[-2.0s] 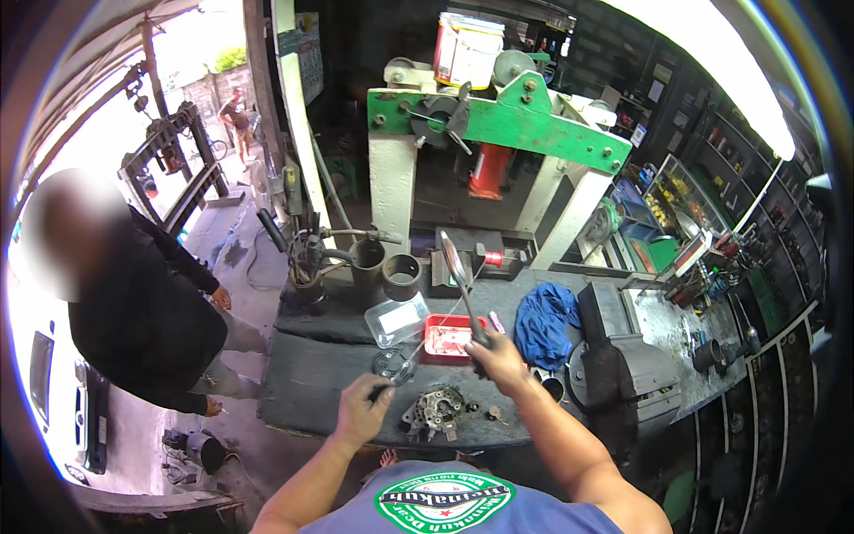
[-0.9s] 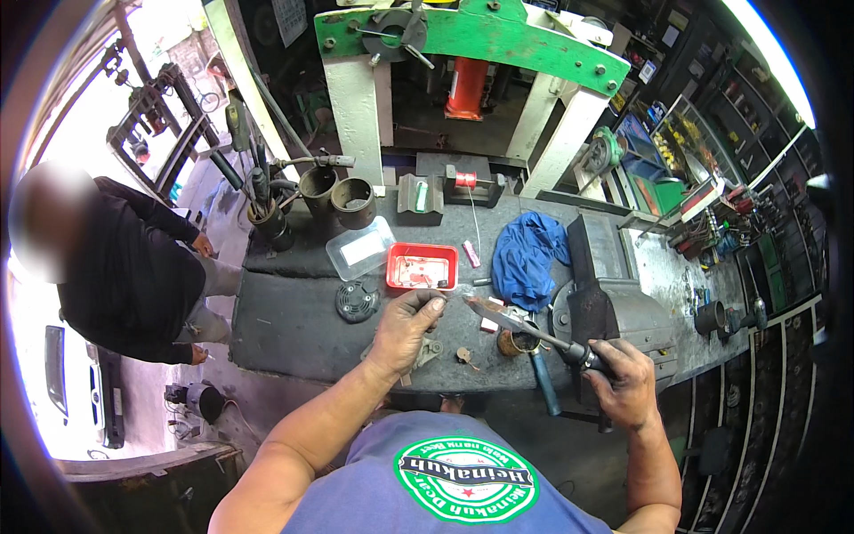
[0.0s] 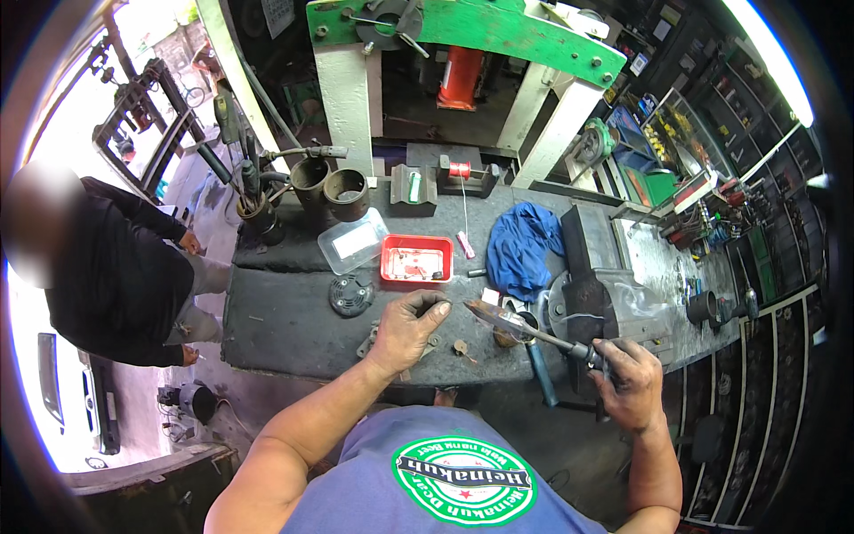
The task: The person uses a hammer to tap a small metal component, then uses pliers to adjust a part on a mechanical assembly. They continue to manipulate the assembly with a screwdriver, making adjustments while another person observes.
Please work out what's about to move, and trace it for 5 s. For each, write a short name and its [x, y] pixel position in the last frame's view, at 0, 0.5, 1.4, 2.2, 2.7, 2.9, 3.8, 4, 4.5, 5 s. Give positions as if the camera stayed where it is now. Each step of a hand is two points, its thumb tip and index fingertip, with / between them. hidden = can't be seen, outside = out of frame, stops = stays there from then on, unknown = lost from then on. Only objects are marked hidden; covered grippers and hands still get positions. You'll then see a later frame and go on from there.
large copper-tipped soldering iron with black handle: [547, 338] [587, 340] [600, 352] [569, 359] [572, 360] stops
small metal brush holder: [460, 347] [466, 336] [476, 316] [470, 325] [477, 330] stops
left hand: [448, 308]/[445, 304] [459, 349]/[463, 344] [466, 323]/[468, 310] [464, 343]/[460, 322] [471, 347]/[466, 326] [470, 342]/[468, 325] [468, 338]/[465, 324] [468, 339]/[465, 324] [473, 342]/[468, 327] [475, 342]/[471, 328]
right hand: [594, 375]/[598, 342] [620, 380]/[630, 350] [628, 392]/[640, 363] [617, 392]/[620, 358] [625, 397]/[625, 361] [629, 395]/[627, 361] [631, 394]/[629, 362] [633, 388]/[630, 359] [636, 383]/[633, 351] [640, 385]/[636, 356]

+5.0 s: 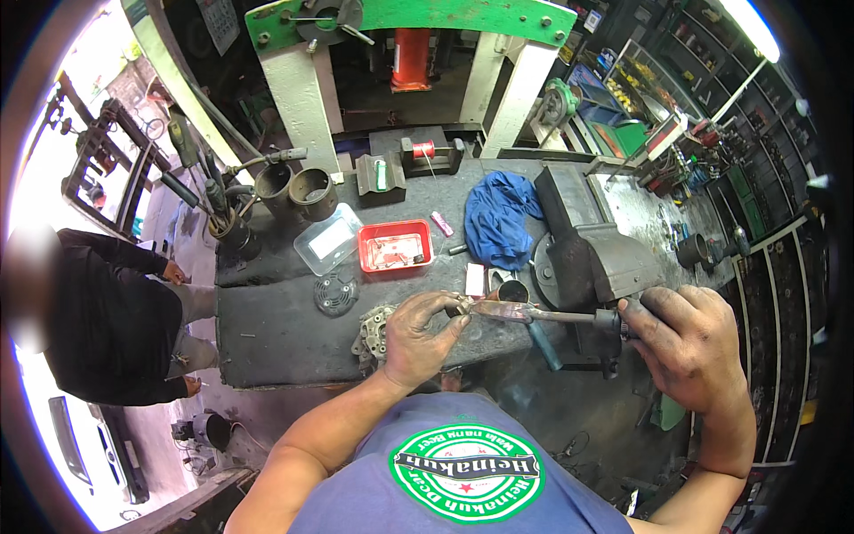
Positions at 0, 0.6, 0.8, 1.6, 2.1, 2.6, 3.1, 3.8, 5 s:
large copper-tipped soldering iron with black handle: [570, 318] [579, 320] [577, 323] [565, 331] [570, 332] [574, 334] [576, 338] [582, 343] [593, 344]
right hand: [640, 337]/[631, 307] [649, 351]/[642, 313] [644, 357]/[638, 313] [626, 370]/[628, 329] [629, 373]/[629, 330] [628, 372]/[631, 331] [630, 375]/[633, 337] [631, 380]/[636, 342] [642, 379]/[648, 343]

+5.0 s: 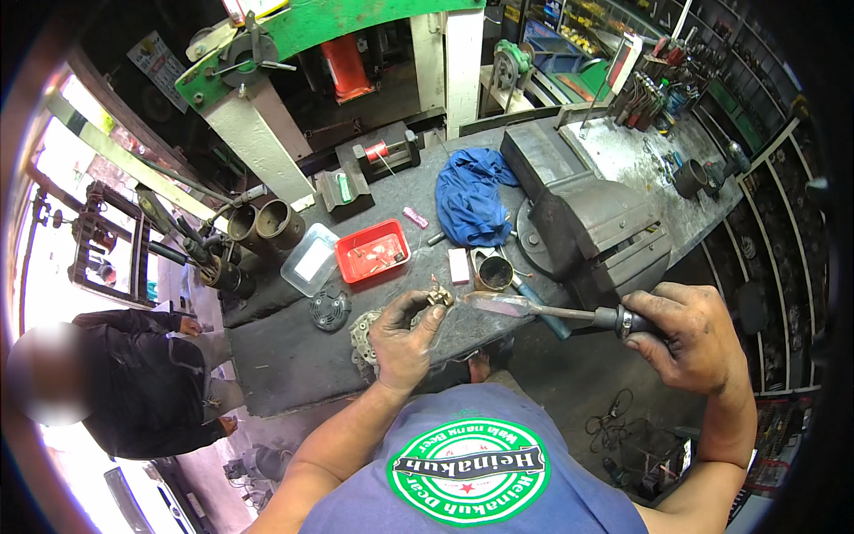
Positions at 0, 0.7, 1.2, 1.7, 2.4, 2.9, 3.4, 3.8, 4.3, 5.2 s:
large copper-tipped soldering iron with black handle: [567, 314] [553, 294] [565, 291] [552, 284] [544, 286] [548, 287] [554, 283] [524, 273] [516, 272] [578, 300]
small metal brush holder: [439, 296] [451, 309] [458, 316] [458, 316] [458, 316] [458, 316] [458, 316] [458, 316] [458, 316] hidden
thin solder wire: hidden [406, 297] [402, 277] [405, 260] [434, 274] [446, 280] [450, 279] [445, 287] [451, 296] [490, 265]
left hand: [441, 309]/[435, 294] [458, 321]/[457, 311] [385, 322]/[384, 311] [385, 282]/[386, 278] [427, 287]/[418, 269] [440, 287]/[425, 269] [439, 283]/[427, 269] [435, 295]/[427, 280] [442, 306]/[434, 290] [475, 276]/[464, 254]
right hand: [635, 343]/[632, 300] [599, 328]/[596, 316] [603, 325]/[603, 302] [602, 318]/[604, 282] [598, 312]/[595, 277] [605, 315]/[601, 278] [609, 311]/[606, 274] [546, 276]/[549, 272] [537, 277]/[540, 271] [627, 319]/[606, 329]

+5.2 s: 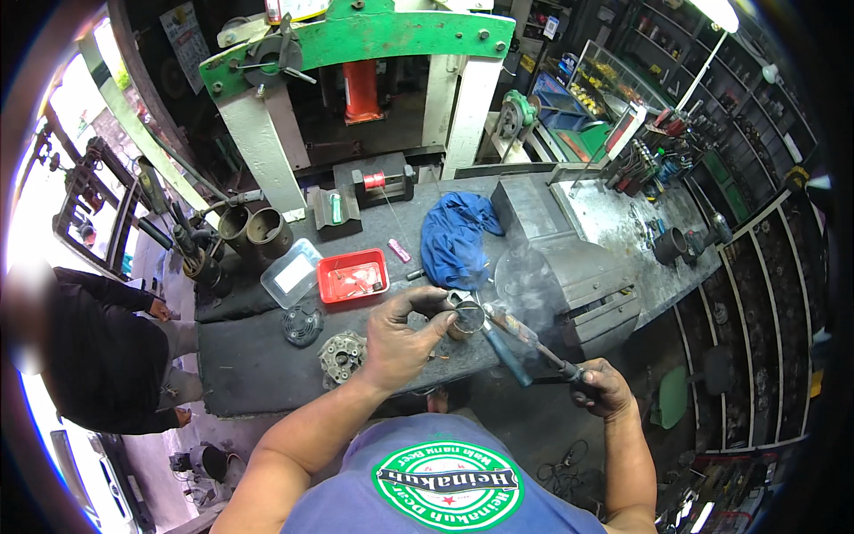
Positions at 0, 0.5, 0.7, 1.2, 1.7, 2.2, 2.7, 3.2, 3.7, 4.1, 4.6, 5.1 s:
large copper-tipped soldering iron with black handle: [544, 351] [541, 358] [540, 357] [558, 337] [559, 333] [559, 332] [558, 331] [570, 331] [553, 337] [513, 360] [509, 352] [508, 352]
thin solder wire: [466, 308] [466, 313] [466, 315] [462, 314] [462, 314] [458, 314] [442, 312] [392, 306] stops
left hand: [450, 317]/[444, 295] [452, 320]/[448, 300] [450, 320]/[447, 302] [452, 320]/[444, 303] [446, 320]/[440, 308] [448, 320]/[442, 307] [438, 330]/[440, 316] [430, 350]/[428, 346] [427, 355]/[427, 335] [412, 362]/[415, 344] [416, 358]/[421, 341] [424, 358]/[426, 340]
right hand: [589, 373]/[568, 381] [582, 377]/[563, 385] [582, 378]/[565, 380] [610, 373]/[613, 335] [614, 367]/[611, 328] [615, 366]/[614, 327] [614, 363]/[612, 326] [617, 365]/[621, 330] [614, 364]/[609, 330] [592, 379]/[571, 350] [585, 371]/[564, 342] [590, 377]/[568, 341]

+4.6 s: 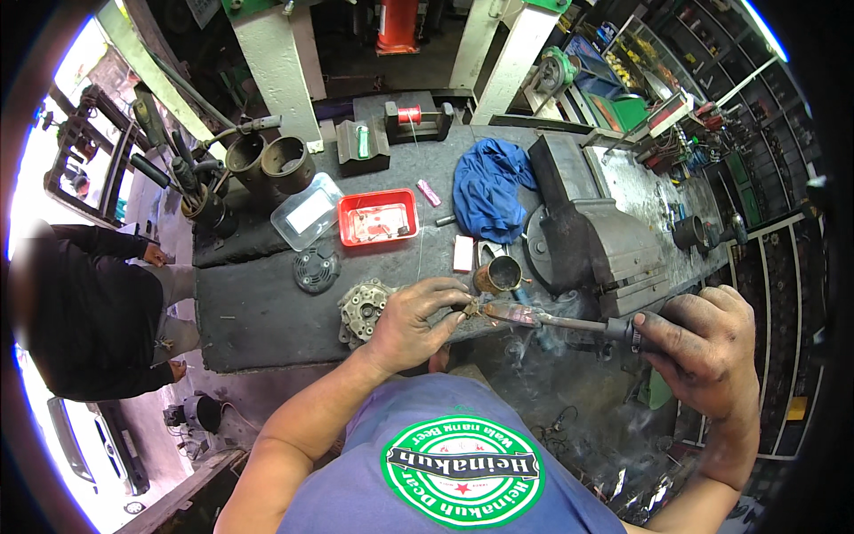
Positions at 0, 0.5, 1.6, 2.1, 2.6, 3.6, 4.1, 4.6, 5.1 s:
large copper-tipped soldering iron with black handle: [582, 324] [586, 325] [586, 331] [588, 333] [588, 334] [609, 335] [616, 270] [381, 181] [289, 180]
small metal brush holder: [474, 308] [479, 305] [484, 304] [488, 306] [488, 305] [488, 304] [474, 304] [380, 327] [312, 353]
left hand: [458, 317]/[466, 299] [467, 318]/[473, 298] [473, 317]/[475, 296] [476, 318]/[480, 298] [474, 318]/[479, 298] [474, 317]/[478, 300] [463, 317]/[465, 300] [377, 339]/[373, 323] [312, 363]/[307, 349]
right hand: [651, 353]/[644, 322] [661, 360]/[655, 323] [655, 349]/[659, 340] [659, 353]/[660, 340] [662, 362]/[660, 336] [682, 371]/[687, 343] [669, 317]/[676, 278] [390, 193]/[376, 205] [290, 191]/[284, 198]

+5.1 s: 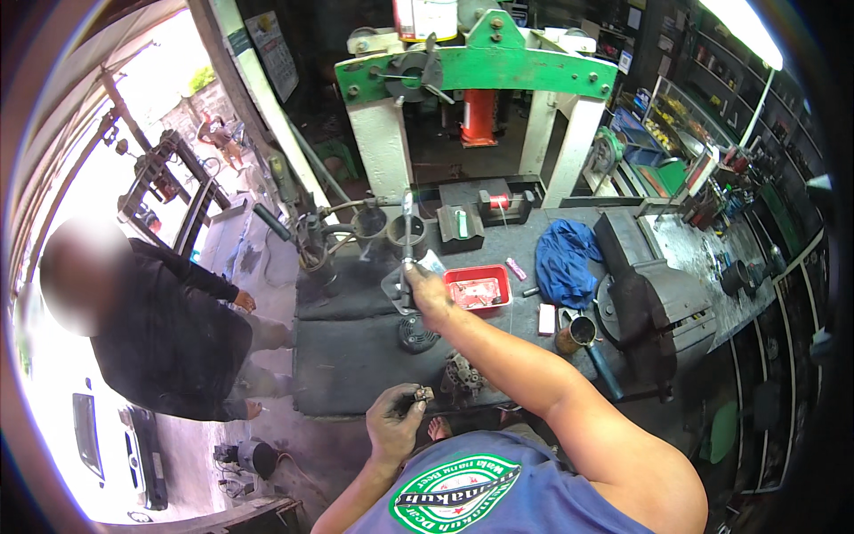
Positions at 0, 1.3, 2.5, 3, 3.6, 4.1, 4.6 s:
small metal brush holder: [423, 394] [368, 390] [580, 395] [662, 489] outside hidden hidden
left hand: [422, 403]/[419, 390] [367, 398]/[361, 385] [576, 399]/[583, 391] [661, 491]/[663, 486] outside unknown
right hand: [408, 259]/[400, 266] [389, 176]/[381, 152] [600, 425]/[613, 402] outside outside outside unknown

